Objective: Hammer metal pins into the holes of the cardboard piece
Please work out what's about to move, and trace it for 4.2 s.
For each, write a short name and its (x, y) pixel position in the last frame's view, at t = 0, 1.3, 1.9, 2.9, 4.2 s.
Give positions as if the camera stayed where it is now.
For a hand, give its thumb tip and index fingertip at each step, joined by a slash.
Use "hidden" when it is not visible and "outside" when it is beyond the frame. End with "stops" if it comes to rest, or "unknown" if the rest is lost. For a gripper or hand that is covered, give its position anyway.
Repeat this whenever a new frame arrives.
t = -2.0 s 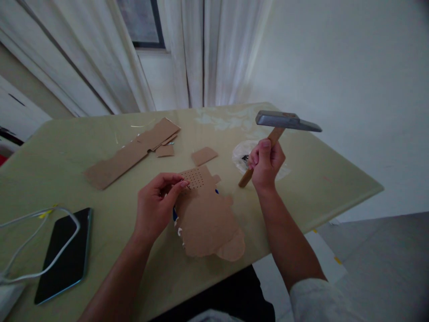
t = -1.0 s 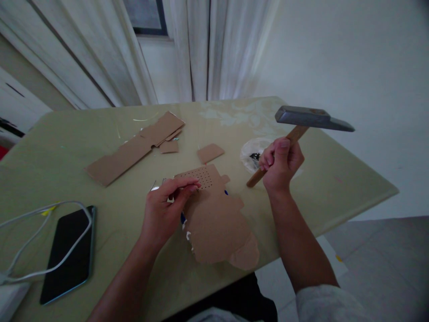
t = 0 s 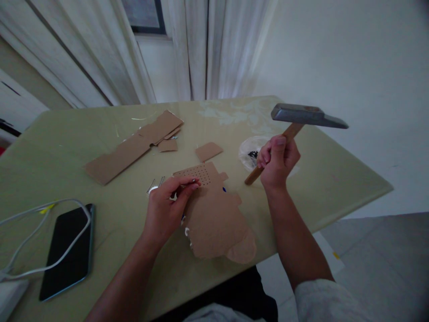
wooden-handled hammer: (289, 134) (286, 135) (286, 135) (225, 152) (222, 158)
right hand: (281, 135)/(273, 151) (277, 135)/(270, 151) (278, 135)/(270, 152) (214, 162)/(239, 158) (213, 166)/(235, 161)

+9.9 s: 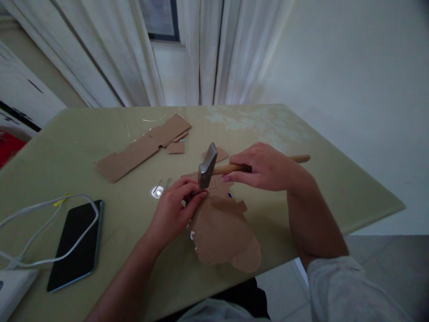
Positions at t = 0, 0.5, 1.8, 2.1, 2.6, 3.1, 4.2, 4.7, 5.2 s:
wooden-handled hammer: (230, 168) (232, 167) (227, 175) (227, 177) (263, 113) (281, 109) (268, 117) stops
small metal pin: hidden hidden hidden hidden hidden hidden hidden (171, 170) (207, 201)
left hand: (204, 192)/(204, 197) (206, 197)/(204, 188) (207, 198)/(201, 177) (207, 198)/(200, 180) (182, 179)/(180, 169) (160, 183)/(156, 187) (156, 186)/(156, 188) (168, 174)/(172, 176) (199, 201)/(207, 203)
right hand: (222, 178)/(241, 178) (223, 177)/(242, 179) (221, 182)/(239, 183) (220, 184)/(237, 184) (250, 123)/(251, 145) (283, 98)/(267, 125) (265, 113)/(258, 132) stops

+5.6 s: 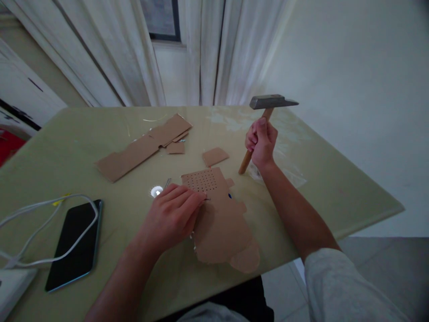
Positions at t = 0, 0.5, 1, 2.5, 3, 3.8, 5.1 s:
wooden-handled hammer: (265, 117) (262, 119) (261, 119) (259, 119) (257, 120) (257, 120) (242, 153)
small metal pin: (207, 199) (186, 180) (205, 189) stops
left hand: (198, 201)/(205, 202) (179, 181)/(184, 182) (201, 190)/(202, 188) (203, 189)/(204, 187) stops
right hand: (265, 116)/(256, 135) (260, 117)/(254, 135) (260, 117)/(253, 135) (256, 119)/(250, 136) (254, 119)/(249, 136) (253, 120)/(249, 136) (226, 162)/(252, 164)

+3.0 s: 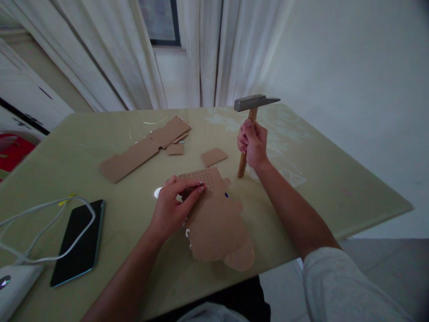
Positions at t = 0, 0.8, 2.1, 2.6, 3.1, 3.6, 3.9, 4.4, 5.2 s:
wooden-handled hammer: (251, 118) (251, 118) (236, 151) (234, 154) (229, 160) (226, 163) (225, 165) (226, 164) (225, 167)
right hand: (248, 117)/(246, 134) (246, 118)/(245, 135) (219, 160)/(247, 162) (220, 163)/(243, 165) (218, 169)/(239, 170) (216, 171)/(235, 172) (217, 171)/(235, 173) stops

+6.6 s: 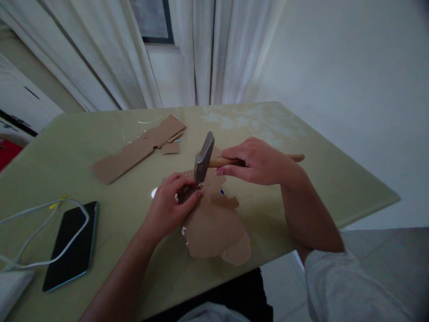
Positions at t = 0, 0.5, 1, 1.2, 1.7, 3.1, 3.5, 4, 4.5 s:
wooden-handled hammer: (223, 162) (221, 164) (219, 170) (220, 172) (252, 110) (245, 121) (246, 121) (245, 122) (250, 119)
small metal pin: hidden hidden hidden hidden hidden (168, 180) (166, 166) (153, 162) (198, 173)
left hand: (198, 191)/(199, 188) (201, 194)/(200, 185) (201, 193)/(201, 185) (202, 194)/(200, 184) (163, 174)/(162, 170) (162, 184)/(163, 187) (161, 172)/(163, 167) (151, 162)/(146, 164) (194, 173)/(196, 174)
right hand: (214, 172)/(232, 173) (212, 175)/(228, 176) (214, 178)/(229, 179) (214, 178)/(231, 178) (242, 112)/(245, 128) (236, 118)/(242, 137) (238, 117)/(243, 135) (235, 119)/(241, 136) (245, 113)/(246, 134)

